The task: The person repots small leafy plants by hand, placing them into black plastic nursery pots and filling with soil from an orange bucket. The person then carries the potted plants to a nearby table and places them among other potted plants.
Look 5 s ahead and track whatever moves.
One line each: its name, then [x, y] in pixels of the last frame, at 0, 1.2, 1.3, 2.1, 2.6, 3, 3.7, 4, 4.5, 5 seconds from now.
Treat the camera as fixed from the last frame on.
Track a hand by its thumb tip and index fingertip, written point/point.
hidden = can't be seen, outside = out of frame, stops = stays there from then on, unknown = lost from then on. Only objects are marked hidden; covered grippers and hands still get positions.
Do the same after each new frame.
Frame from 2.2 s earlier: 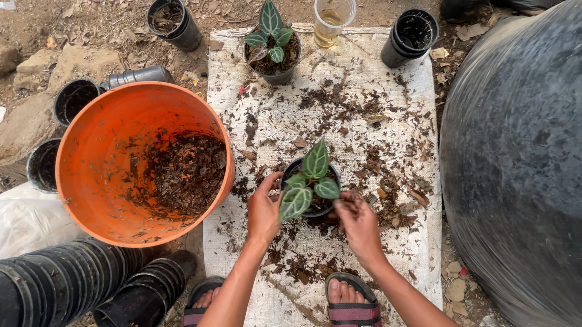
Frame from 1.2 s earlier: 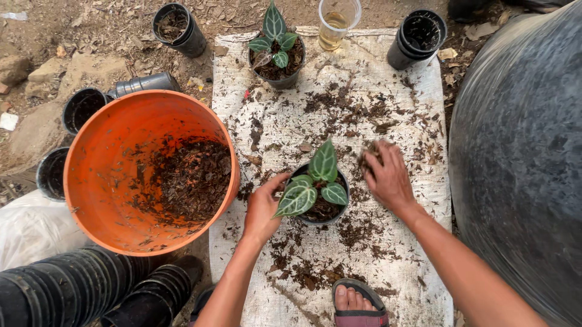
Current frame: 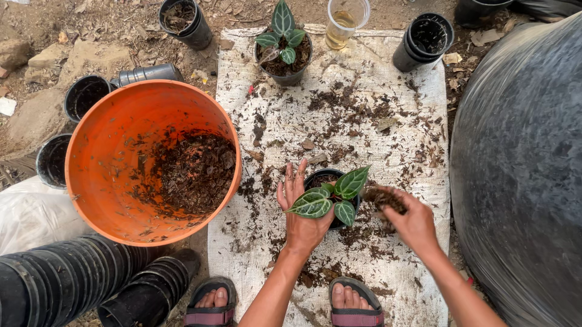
black pot with green veined-leaf plant: [330, 197] [329, 206] [330, 208] [330, 202] [314, 245] [295, 264] [335, 207] [350, 215] [347, 208] [336, 206]
left hand: [334, 203]/[333, 191] [333, 218]/[332, 204] [331, 217]/[329, 205] [301, 216]/[300, 193] [289, 255]/[280, 230] [266, 279]/[266, 251] [319, 232]/[314, 216] [343, 243]/[325, 224] [302, 213]/[328, 199] [301, 193]/[325, 186]
right hand: [384, 208]/[381, 192] [343, 199]/[340, 197] [344, 200]/[340, 198] [395, 174]/[403, 154] [310, 141]/[326, 109] [295, 272]/[279, 244] [364, 265]/[357, 243] [381, 281]/[373, 249] [386, 246]/[392, 228] [382, 203]/[392, 185]

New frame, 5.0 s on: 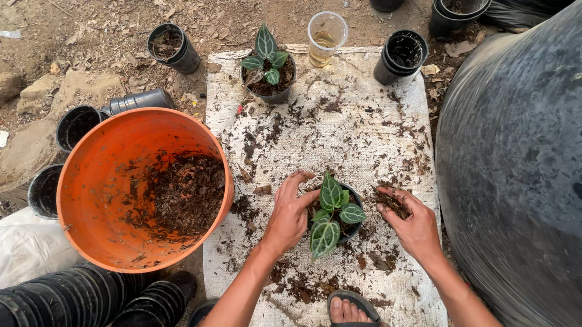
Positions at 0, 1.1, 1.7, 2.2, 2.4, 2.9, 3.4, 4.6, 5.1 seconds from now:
black pot with green veined-leaf plant: [334, 213] [334, 221] [330, 249] [334, 269] [321, 269] [276, 287] [288, 262] [307, 236] [304, 227]
left hand: [301, 204]/[322, 195] [310, 213]/[338, 203] [300, 249]/[326, 237] [307, 240]/[316, 230] [303, 244]/[301, 241] [252, 299]/[248, 289] [268, 282]/[265, 269] [299, 264]/[293, 256] [256, 236]/[261, 220]
right hand: [376, 205]/[383, 188] [358, 215]/[348, 200] [362, 249]/[341, 226] [379, 274]/[377, 255] [388, 292]/[392, 272] outside [531, 193]/[549, 155] [352, 187]/[348, 153] [338, 208]/[339, 177]

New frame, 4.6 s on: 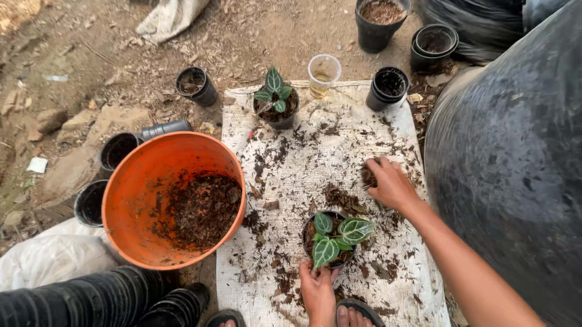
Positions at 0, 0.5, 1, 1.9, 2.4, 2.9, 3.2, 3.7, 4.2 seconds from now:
black pot with green veined-leaf plant: [330, 239] [327, 231] [329, 224] [334, 223] [335, 223] [333, 223] [333, 221] [334, 226] [333, 231]
left hand: [324, 266]/[317, 259] [282, 242]/[285, 226] [303, 224]/[325, 216] [308, 215]/[327, 211] [305, 214]/[323, 214] [298, 231]/[310, 208] [312, 233]/[315, 215] [306, 235]/[315, 217] [313, 227]/[328, 216]
right hand: [371, 190]/[364, 157] [357, 211]/[356, 181] [370, 201]/[371, 191] [347, 226]/[346, 218] [352, 224]/[348, 220] [357, 230]/[356, 211] [352, 226]/[348, 220] [368, 188]/[373, 160] [377, 196]/[383, 180]

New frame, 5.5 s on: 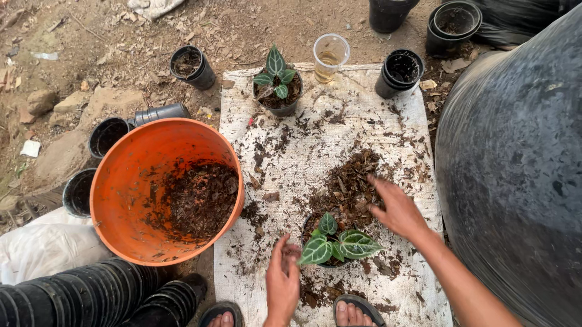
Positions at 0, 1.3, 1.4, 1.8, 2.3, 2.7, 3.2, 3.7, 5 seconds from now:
black pot with green veined-leaf plant: [330, 241] [329, 243] [329, 243] [329, 243] [328, 243] [315, 223] [337, 216] [334, 209] [335, 214]
left hand: [294, 260]/[288, 238] [315, 270]/[301, 249] [315, 271]/[300, 250] [318, 269]/[303, 251] [320, 270]/[305, 253] [295, 237]/[286, 216] [310, 208]/[307, 193] [324, 235]/[311, 223] [313, 222]/[316, 180]
right hand: [370, 206]/[372, 178] [369, 219]/[370, 195] [370, 219]/[370, 195] [368, 218]/[369, 194] [369, 217]/[370, 194] [370, 219]/[371, 193] [382, 205]/[352, 182] [368, 219]/[362, 203] [367, 173]/[366, 167]

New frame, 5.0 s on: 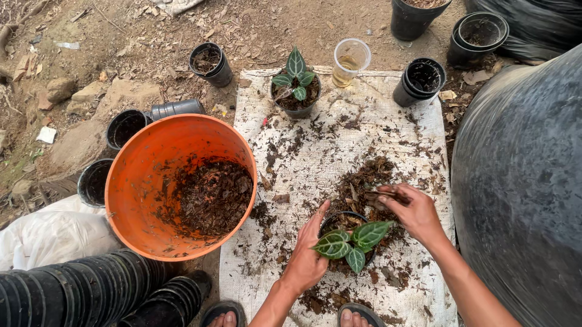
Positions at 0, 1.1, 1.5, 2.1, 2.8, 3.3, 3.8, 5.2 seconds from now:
black pot with green veined-leaf plant: [346, 242] [345, 227] [345, 227] [346, 226] [342, 252] [345, 257] [346, 250] [344, 260]
left hand: [323, 247]/[329, 205] [313, 245]/[319, 224] [334, 281]/[332, 255] [325, 261]/[326, 243] [320, 249]/[333, 224] [326, 260]/[339, 239] [324, 271]/[325, 255] [306, 262]/[299, 244]
right hand: [381, 200]/[379, 193] [384, 227]/[378, 213] [366, 274]/[362, 255] [378, 255]/[377, 237] [367, 213]/[372, 190] [357, 251]/[347, 245] [376, 247]/[366, 238] [402, 241]/[403, 231]

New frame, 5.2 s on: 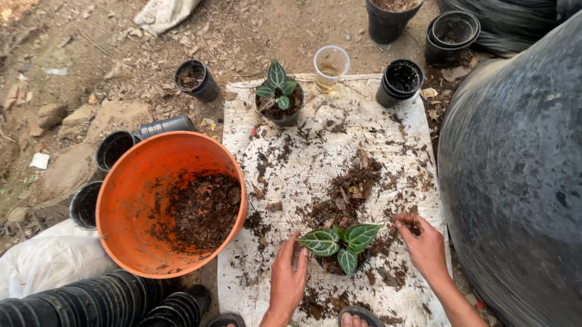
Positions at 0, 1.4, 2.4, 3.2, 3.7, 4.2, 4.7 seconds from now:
black pot with green veined-leaf plant: [341, 247] [362, 187] [245, 197] outside outside outside outside
black pot with veined-leaf plant and one wilted leaf: [279, 99] [275, 52] outside outside outside outside outside
left hand: [304, 252]/[296, 235] [338, 206]/[328, 193] [194, 221]/[181, 222] outside outside outside outside
right hand: [398, 225]/[398, 215] [320, 80]/[322, 83] [421, 80]/[412, 92] unknown

